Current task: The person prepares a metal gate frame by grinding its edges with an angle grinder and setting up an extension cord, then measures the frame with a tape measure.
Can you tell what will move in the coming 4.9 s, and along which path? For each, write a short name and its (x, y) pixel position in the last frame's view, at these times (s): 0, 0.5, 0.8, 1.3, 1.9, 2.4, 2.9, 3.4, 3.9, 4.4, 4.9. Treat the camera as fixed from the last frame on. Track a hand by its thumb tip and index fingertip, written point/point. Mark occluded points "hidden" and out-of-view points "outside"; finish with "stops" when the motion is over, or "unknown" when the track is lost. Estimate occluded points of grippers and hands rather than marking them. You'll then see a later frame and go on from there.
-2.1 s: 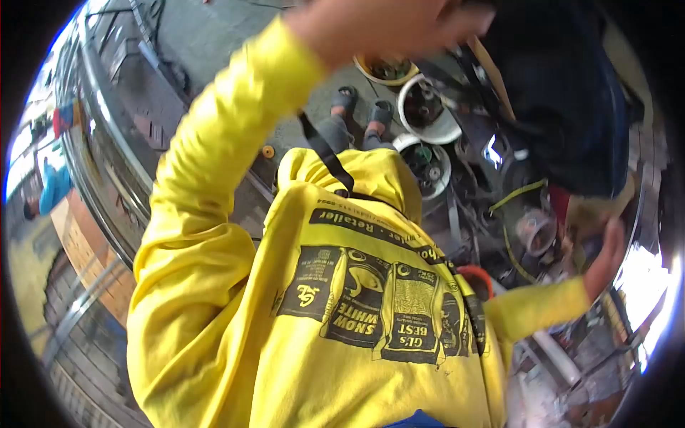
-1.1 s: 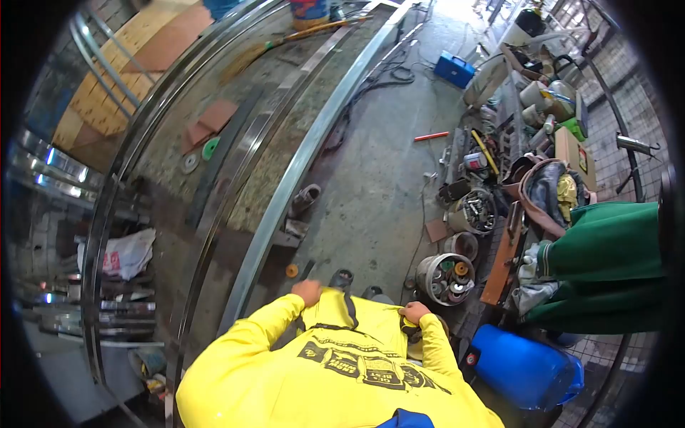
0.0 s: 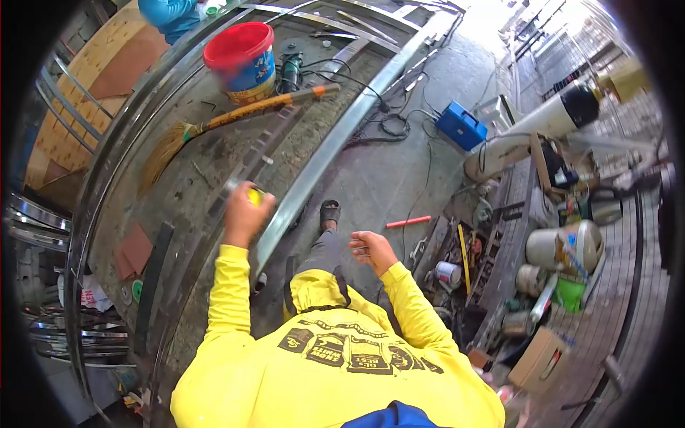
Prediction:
yellow and black tape measure: (253, 196) (219, 159) stops
green and black angle grinder: (290, 71) (290, 71) (289, 64) (335, 9) (436, 15) (492, 104) (402, 128) (311, 118) (258, 204) (212, 262) (166, 188)
left hand: (270, 200)/(254, 190) (230, 149)/(213, 143) (228, 151)/(219, 157) (304, 17)/(293, 15) (440, 25)/(443, 13) (481, 107)/(486, 68) (426, 144)/(401, 109) (295, 113)/(291, 92) (257, 222)/(233, 178) (189, 260)/(203, 250) (151, 180)/(162, 179)
right hand: (363, 233)/(353, 236) (294, 54)/(308, 59) (280, 66)/(305, 63) (344, 11)/(333, 11) (438, 17)/(448, 10) (529, 110)/(523, 110) (520, 138)/(513, 144) (493, 141)/(488, 149) (532, 120)/(527, 128) (541, 117)/(537, 122) (510, 140)/(501, 144)

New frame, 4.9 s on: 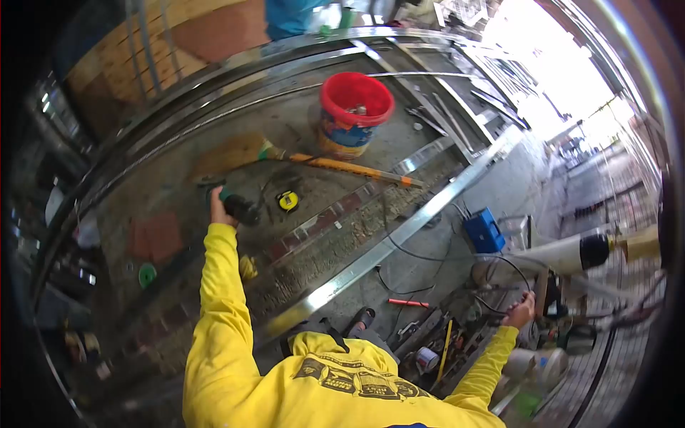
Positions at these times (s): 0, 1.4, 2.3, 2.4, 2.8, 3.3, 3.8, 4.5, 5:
green and black angle grinder: (230, 203) (232, 220) stops
left hand: (219, 188)/(230, 193) (369, 351)/(361, 346) (403, 389)/(410, 378) (427, 389)/(436, 378) (451, 391)/(460, 380) outside outside/(278, 423) (305, 419)/(313, 408) (295, 410)/(291, 399)
right hand: (534, 292)/(526, 292) (410, 375)/(413, 374) outside outside outside outside outside outside (323, 423)/(325, 418)

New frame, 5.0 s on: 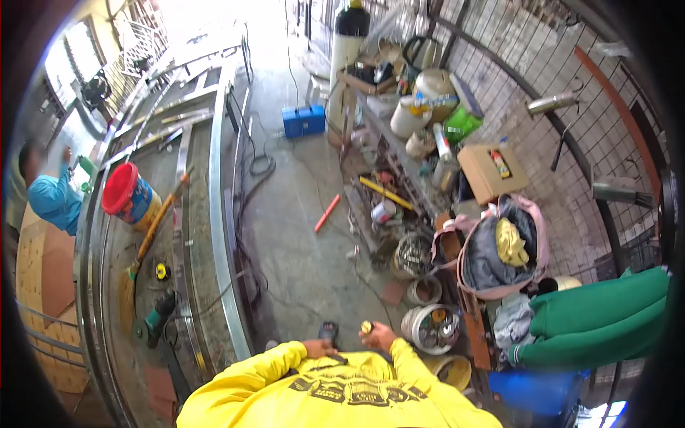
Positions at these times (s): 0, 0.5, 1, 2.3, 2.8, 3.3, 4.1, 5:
left hand: (337, 353)/(331, 352) (336, 355)/(335, 353) (339, 353)/(336, 347) (370, 351)/(363, 345) (376, 334)/(361, 331) (373, 374)/(366, 363) outside outside
right hand: (367, 333)/(365, 328) (378, 349)/(386, 347) (373, 352)/(378, 346) (410, 416)/(410, 418) outside outside outside unknown

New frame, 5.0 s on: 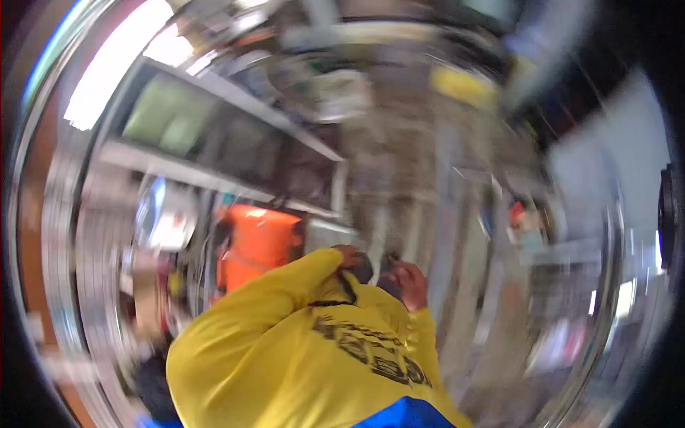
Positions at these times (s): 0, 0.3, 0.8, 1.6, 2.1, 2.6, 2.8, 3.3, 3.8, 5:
coiled gray extension cord: hidden hidden hidden hidden (583, 46) (583, 46) (583, 46) (583, 46) hidden (580, 14)
left hand: (358, 264)/(352, 259) (367, 207)/(363, 206) (340, 142)/(340, 150) (366, 110)/(361, 113) (425, 77)/(420, 79) (518, 90)/(513, 92) (572, 88)/(567, 90) (614, 69)/(615, 63) (621, 71)/(623, 66) unknown
right hand: (400, 269)/(397, 266) (393, 201)/(389, 203) (334, 131)/(333, 135) (413, 65)/(410, 70) (469, 74)/(466, 78) (508, 94)/(504, 97) (538, 116)/(535, 117) (583, 136)/(580, 136) (601, 148)/(599, 144) (588, 131)/(585, 129)

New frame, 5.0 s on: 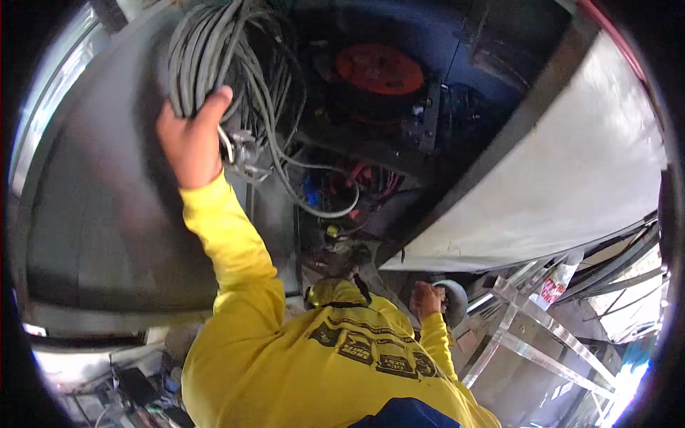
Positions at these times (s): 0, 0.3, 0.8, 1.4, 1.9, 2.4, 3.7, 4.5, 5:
coiled gray extension cord: (230, 75) (275, 203) (346, 319) (339, 369) (323, 410) outside outside outside outside
left hand: (224, 91)/(209, 74) (271, 270)/(257, 254) (335, 340)/(331, 342) (334, 397)/(336, 391) outside outside outside outside outside
right hand: (423, 284)/(417, 285) (405, 290)/(402, 292) (353, 366)/(355, 365) outside outside outside unknown

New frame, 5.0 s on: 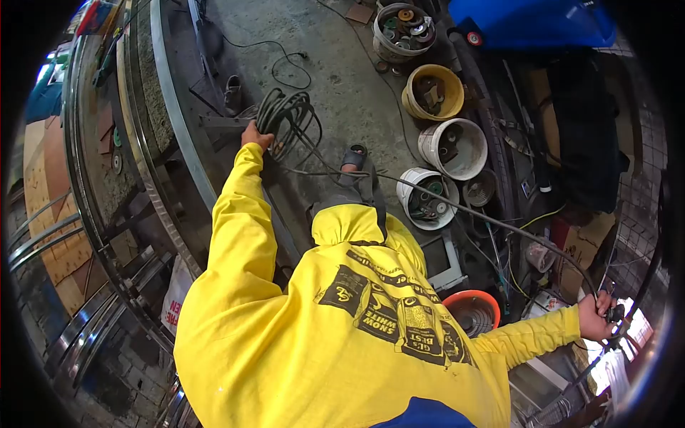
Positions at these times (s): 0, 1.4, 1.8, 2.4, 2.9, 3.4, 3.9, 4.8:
coiled gray extension cord: (287, 123) (494, 314) (494, 290) (522, 266) (519, 329) (528, 324) hidden hidden
left hand: (271, 134)/(261, 123) outside outside (436, 202)/(444, 203) (584, 330)/(595, 326) (583, 328)/(589, 322) (586, 325)/(590, 315) (589, 322)/(589, 317)
right hand: (613, 324)/(617, 307) (573, 393)/(573, 385) (573, 365)/(579, 355) (545, 400)/(549, 393) (560, 359)/(561, 356) (572, 331)/(572, 327) (573, 330)/(575, 324) (577, 322)/(577, 319)

